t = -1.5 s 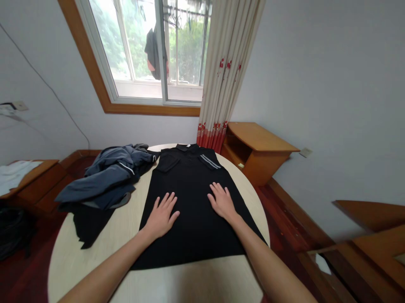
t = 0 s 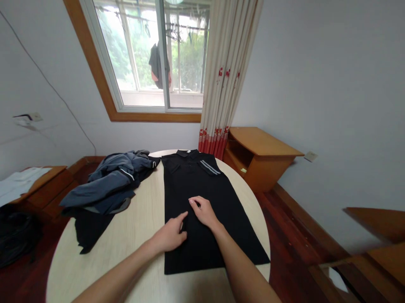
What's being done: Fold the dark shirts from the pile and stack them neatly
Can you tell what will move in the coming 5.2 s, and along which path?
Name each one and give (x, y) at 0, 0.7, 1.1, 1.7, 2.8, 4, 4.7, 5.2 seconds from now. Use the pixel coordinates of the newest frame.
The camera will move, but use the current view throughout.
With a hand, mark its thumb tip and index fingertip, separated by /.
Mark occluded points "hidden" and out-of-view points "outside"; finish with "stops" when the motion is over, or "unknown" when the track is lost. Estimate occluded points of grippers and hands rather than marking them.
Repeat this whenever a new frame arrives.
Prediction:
black polo shirt: (199, 204) (199, 202) (196, 201) (197, 198) (200, 198) (184, 185) stops
left hand: (184, 233)/(186, 213) (166, 164)/(161, 168) (175, 159)/(173, 157) (180, 160)/(179, 156) (183, 194)/(181, 184) (179, 239)/(186, 214) (169, 232)/(177, 206) (171, 244)/(181, 213)
right hand: (191, 200)/(187, 201) (180, 220)/(172, 215) (178, 224)/(171, 220) (189, 222)/(179, 221) (184, 236)/(175, 237) (168, 173)/(171, 167) (163, 168)/(168, 162) (177, 181)/(180, 174)

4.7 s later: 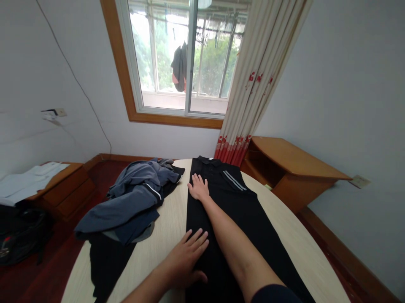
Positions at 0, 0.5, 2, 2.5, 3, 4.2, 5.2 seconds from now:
black polo shirt: (229, 217) (229, 217) (238, 242) (229, 237) (222, 228) (219, 237) (217, 226)
left hand: (209, 285)/(213, 242) outside/(222, 256) outside outside/(255, 302) outside outside (234, 295)/(238, 266)
right hand: (189, 183)/(193, 175) (209, 204)/(210, 194) (309, 298)/(303, 283) (258, 209)/(253, 203) (240, 183)/(239, 183) (218, 200)/(219, 190) (228, 172)/(227, 171)

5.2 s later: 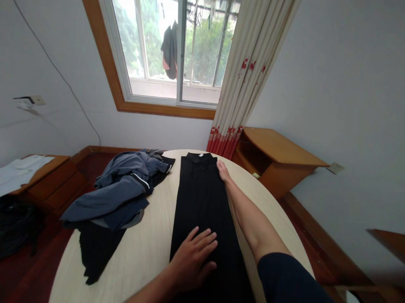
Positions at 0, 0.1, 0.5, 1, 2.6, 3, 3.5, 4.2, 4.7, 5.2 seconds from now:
black polo shirt: (204, 210) (204, 213) (205, 225) (205, 225) (214, 237) (204, 214) (206, 244) (203, 234) stops
left hand: (214, 266)/(219, 243) (204, 248)/(209, 231) (188, 232)/(189, 215) (195, 280)/(198, 247) (185, 223)/(185, 217) (179, 226)/(172, 211) (177, 273)/(173, 256) (178, 190)/(174, 186) (182, 194)/(181, 186) (192, 214)/(192, 200)
right hand: (217, 162)/(217, 160) (217, 169)/(217, 165) (222, 236)/(217, 215) (233, 261)/(226, 248) (252, 228)/(249, 231) (230, 220)/(230, 213) (238, 255)/(239, 250) (218, 191)/(221, 187) (213, 193)/(214, 183) (213, 202)/(214, 190)

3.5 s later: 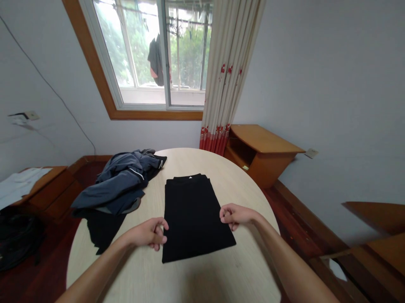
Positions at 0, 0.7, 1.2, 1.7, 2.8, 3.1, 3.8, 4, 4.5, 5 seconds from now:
black polo shirt: (194, 217) (193, 214) (193, 213) (193, 214) (194, 207) (192, 193) stops
left hand: (169, 237)/(167, 228) (169, 180)/(167, 178) (173, 182)/(172, 176) (182, 197)/(182, 186) (164, 217)/(171, 217) (169, 183)/(169, 183) (170, 205)/(169, 197) (186, 195)/(185, 189) (183, 196)/(181, 186) (180, 200)/(176, 186)
right hand: (218, 221)/(221, 219) (204, 178)/(207, 175) (200, 179)/(200, 171) (199, 186)/(200, 177) (225, 208)/(218, 209) (211, 180)/(209, 181) (211, 194)/(214, 184) (197, 191)/(198, 180) (195, 192)/(197, 181) (197, 197)/(198, 185)

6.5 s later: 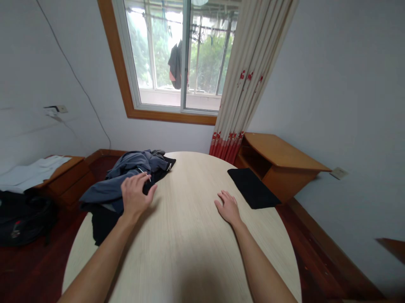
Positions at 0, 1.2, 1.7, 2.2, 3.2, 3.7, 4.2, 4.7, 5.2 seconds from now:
gray-blue polo shirt with white trim: (117, 181) (192, 223) (194, 221) (199, 210) (194, 210) (188, 206) (195, 209) (201, 230) (200, 234)
left hand: (154, 186)/(151, 181) (187, 222)/(187, 200) (189, 219)/(186, 204) (171, 189)/(171, 190) (169, 214)/(175, 213) (145, 203)/(150, 199) (166, 110)/(161, 108) (196, 219)/(191, 206) (182, 224)/(180, 213)
right hand: (217, 200)/(217, 194) (209, 204)/(206, 200) (218, 218)/(218, 215) (241, 196)/(239, 194) (218, 215)/(212, 202) (236, 199)/(235, 201) (262, 134)/(260, 131) (217, 211)/(214, 198) (216, 234)/(217, 220)

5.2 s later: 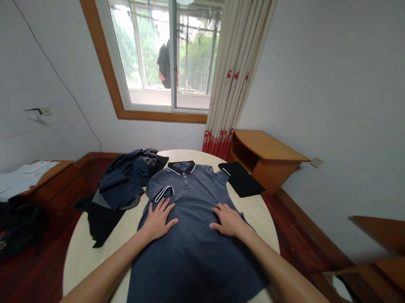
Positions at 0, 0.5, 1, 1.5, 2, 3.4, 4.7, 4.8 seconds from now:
gray-blue polo shirt with white trim: (193, 223) (191, 224) (192, 203) (190, 202) (189, 206) (190, 222) (188, 233) (189, 237)
left hand: (177, 215)/(175, 206) (165, 181)/(157, 180) (162, 156)/(162, 154) (177, 204)/(180, 195) (175, 221)/(175, 208) (183, 281)/(185, 249) (162, 196)/(156, 185) (161, 196)/(156, 192)
right hand: (208, 222)/(209, 210) (219, 186)/(220, 184) (233, 158)/(234, 158) (204, 193)/(206, 185) (212, 205)/(212, 197) (211, 245)/(209, 226) (210, 208)/(214, 199) (212, 204)/(215, 199)

